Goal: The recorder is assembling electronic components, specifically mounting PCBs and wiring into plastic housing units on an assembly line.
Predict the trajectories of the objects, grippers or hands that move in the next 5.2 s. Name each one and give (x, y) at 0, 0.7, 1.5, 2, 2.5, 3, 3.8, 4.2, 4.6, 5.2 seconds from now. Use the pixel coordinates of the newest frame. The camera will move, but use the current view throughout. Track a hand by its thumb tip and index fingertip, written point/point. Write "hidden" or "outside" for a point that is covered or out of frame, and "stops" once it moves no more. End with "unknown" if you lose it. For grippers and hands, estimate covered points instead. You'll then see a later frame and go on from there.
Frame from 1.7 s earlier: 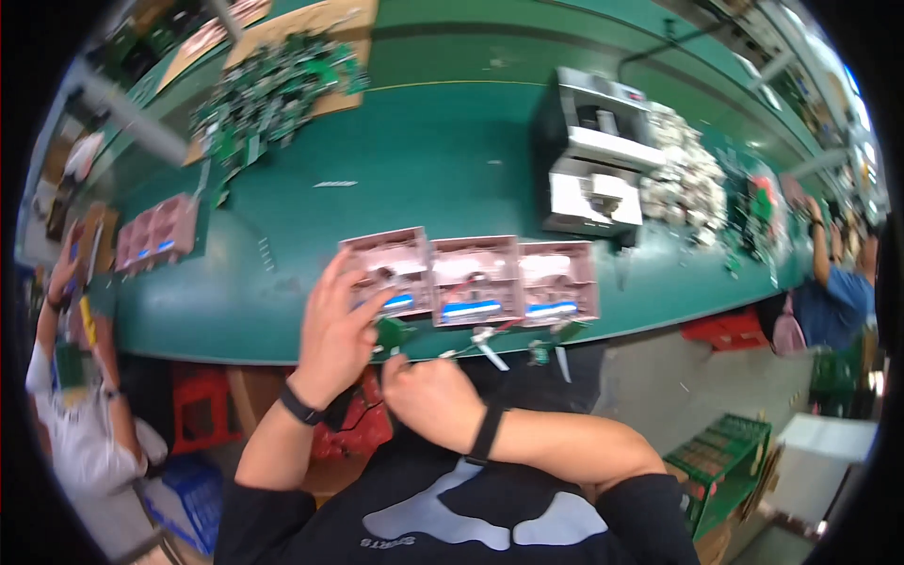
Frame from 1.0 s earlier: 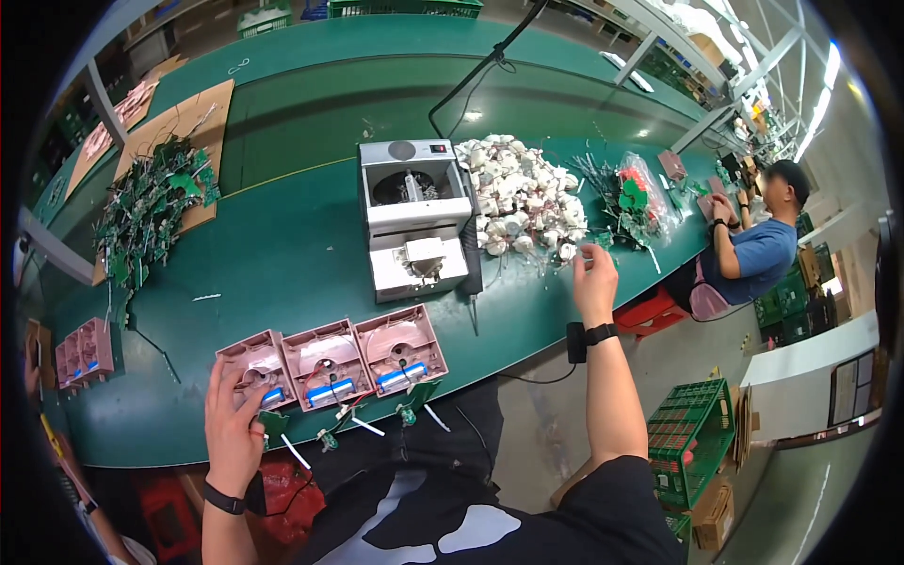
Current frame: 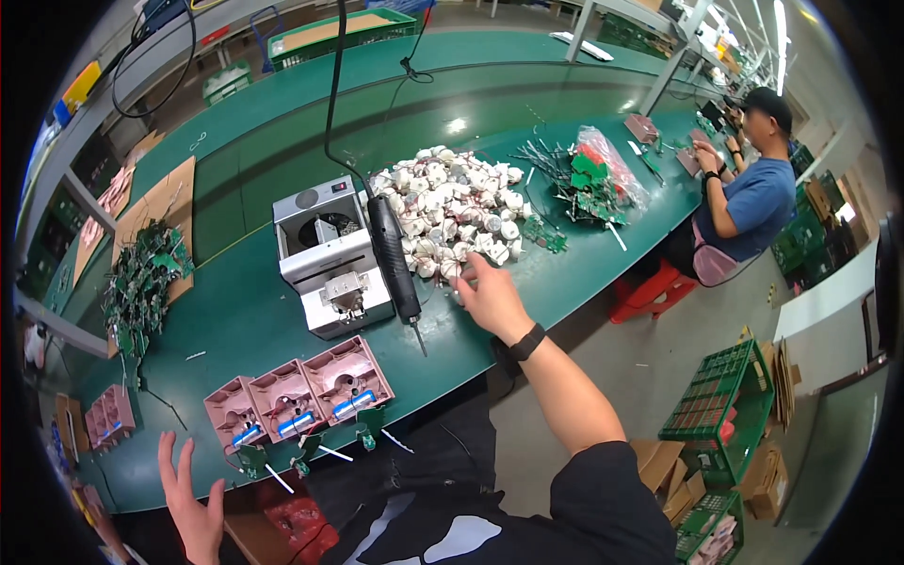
small white and silver motor: hidden hidden hidden hidden hidden (368, 449) (355, 472) (342, 462) (344, 473) (371, 463)
small white and silver motor: hidden hidden hidden hidden hidden hidden (346, 476) (323, 475) hidden hidden
small green circuit board: (545, 234) (585, 170) hidden hidden hidden hidden hidden hidden hidden hidden
left hand: (216, 490)/(191, 447) (246, 492)/(226, 460) (272, 506)/(252, 479) (356, 524)/(344, 499) (385, 529)/(380, 504) (330, 390)/(401, 394) (354, 482)/(383, 456) (356, 481)/(337, 444) (351, 481)/(324, 459) (370, 477)/(354, 457)
right hand: (461, 277)/(470, 257) (572, 187)/(576, 188) (503, 212)/(505, 209) (539, 235)/(548, 222) (551, 223)/(555, 218) (371, 451)/(335, 426) (362, 474)/(332, 442) (379, 477)/(350, 449) (366, 486)/(360, 467) (389, 470)/(383, 457)

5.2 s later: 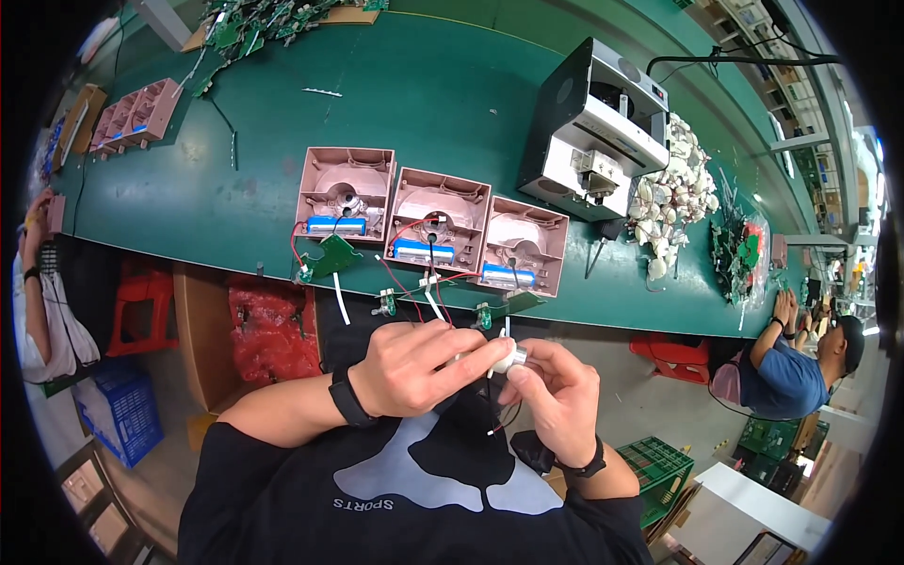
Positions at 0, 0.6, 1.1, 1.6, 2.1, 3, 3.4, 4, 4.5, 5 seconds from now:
small white and silver motor: (506, 355) (545, 272) (517, 258) (514, 258) (512, 258) (508, 256) hidden hidden hidden hidden
small white and silver motor: hidden hidden hidden hidden (404, 299) (429, 332) (461, 239) (455, 234) (445, 234) hidden
left hand: (474, 363)/(503, 341) (479, 347)/(490, 330) (472, 334)/(489, 320) (466, 338)/(483, 326) (395, 287)/(446, 278) (407, 312)/(432, 317) (414, 286)/(405, 254) (405, 243)/(393, 243) (411, 284)/(400, 270) (393, 306)/(401, 292)
right hand: (511, 370)/(507, 350) (563, 283)/(567, 257) (534, 275)/(530, 254) (539, 280)/(524, 263) (506, 299)/(499, 267) (434, 351)/(428, 326) (471, 256)/(466, 225) (463, 250)/(459, 218) (454, 245)/(448, 224) (457, 235)/(460, 231)

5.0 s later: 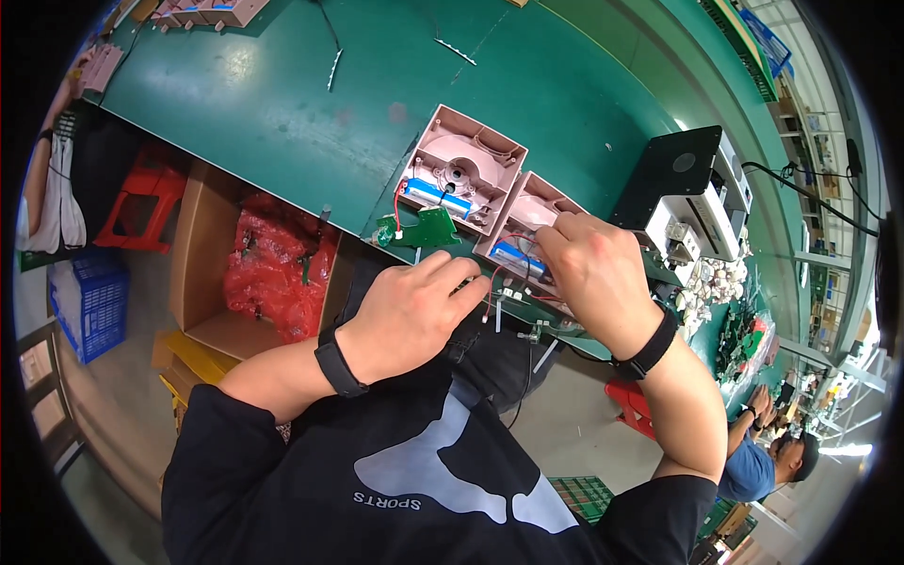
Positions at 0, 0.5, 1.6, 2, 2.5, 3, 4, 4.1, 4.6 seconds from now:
black electric screwdriver: (665, 286) (665, 286) (665, 286) (665, 286) (665, 286) (665, 286) (665, 286) (665, 286) (743, 290)
small white and silver motor: hidden (390, 267) (433, 315) (432, 322) (464, 189) (452, 178) (476, 190) stops
left hand: (462, 298)/(478, 287) (389, 255)/(419, 223) (421, 325)/(455, 284) (417, 318)/(459, 290) (395, 189)/(396, 155) (420, 220)/(412, 168) (429, 174)/(444, 108) stops
right hand: (549, 252)/(556, 249) (550, 246)/(558, 240) (503, 343)/(509, 296) (450, 355)/(437, 292) (481, 219)/(484, 178) (469, 204)/(478, 187) (664, 281)/(682, 271) (657, 272)/(679, 263) (734, 309)/(733, 276)

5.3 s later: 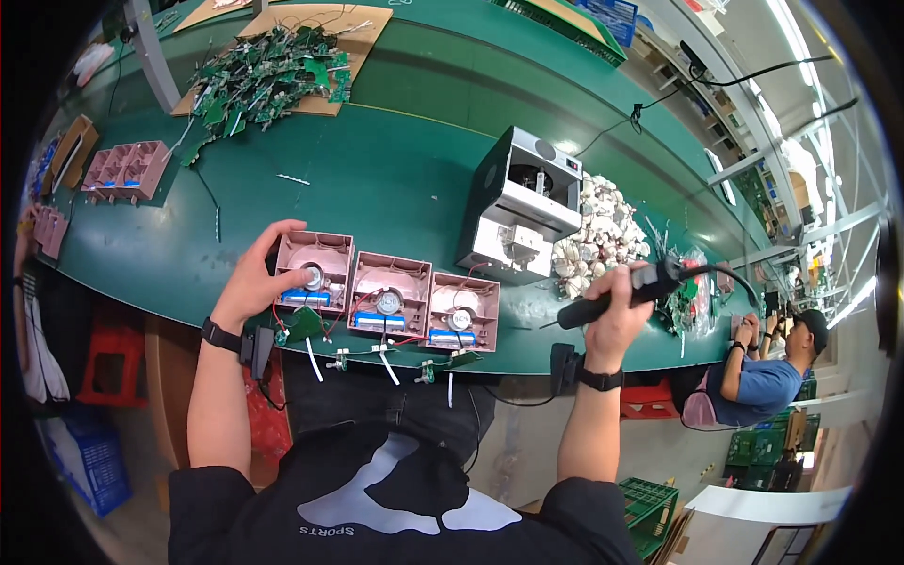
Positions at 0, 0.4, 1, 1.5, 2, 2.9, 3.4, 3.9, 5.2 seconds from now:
black electric screwdriver: (621, 294) (636, 225) (576, 303) (561, 300) (547, 305) (580, 302) (519, 301) (515, 299) (553, 289)
right hand: (619, 269)/(628, 261) (643, 188)/(639, 185) (586, 281)/(584, 261) (563, 285)/(565, 265) (541, 291)/(549, 275) (609, 269)/(601, 251) (519, 293)/(528, 266) (516, 293)/(526, 268) (604, 258)/(592, 233)

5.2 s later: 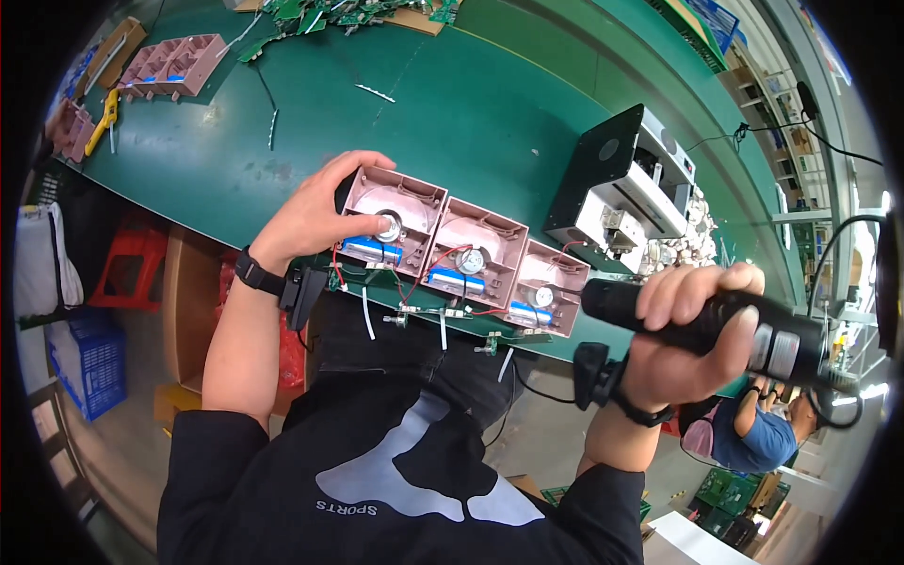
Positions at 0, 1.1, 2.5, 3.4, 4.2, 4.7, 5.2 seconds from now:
black electric screwdriver: (699, 323) (589, 273) (575, 278) (623, 301) (707, 299) (508, 195) (475, 185)
right hand: (743, 303)/(729, 265) (552, 262)/(581, 231) (545, 267)/(561, 214) (611, 283)/(616, 238) (764, 278)/(729, 239) (460, 158)/(475, 124) (407, 167)/(431, 143)

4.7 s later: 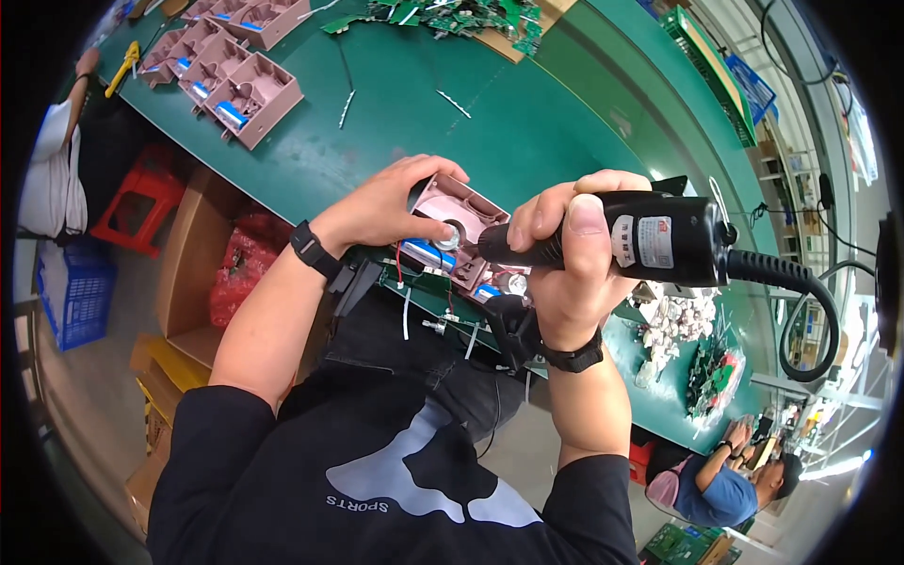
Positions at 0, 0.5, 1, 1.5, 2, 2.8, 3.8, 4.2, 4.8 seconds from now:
black electric screwdriver: (607, 240) (561, 222) (732, 343) (718, 333) (557, 206) (541, 180) (656, 308) (626, 303) (626, 297)
left hand: (444, 234)/(460, 177) (448, 236)/(463, 179) (438, 231)/(454, 173) (447, 200)/(459, 168) (455, 194)/(469, 176) (457, 198)/(472, 177) (536, 339)/(552, 273) (518, 330)/(516, 255) (502, 294)/(511, 218)
right hand: (583, 201)/(590, 173) (510, 188)/(532, 172) (762, 327)/(751, 305) (760, 311)/(738, 289) (527, 169)/(524, 139) (522, 141)/(527, 133) (671, 301)/(677, 291) (639, 304)/(661, 285) (618, 393)/(625, 387)

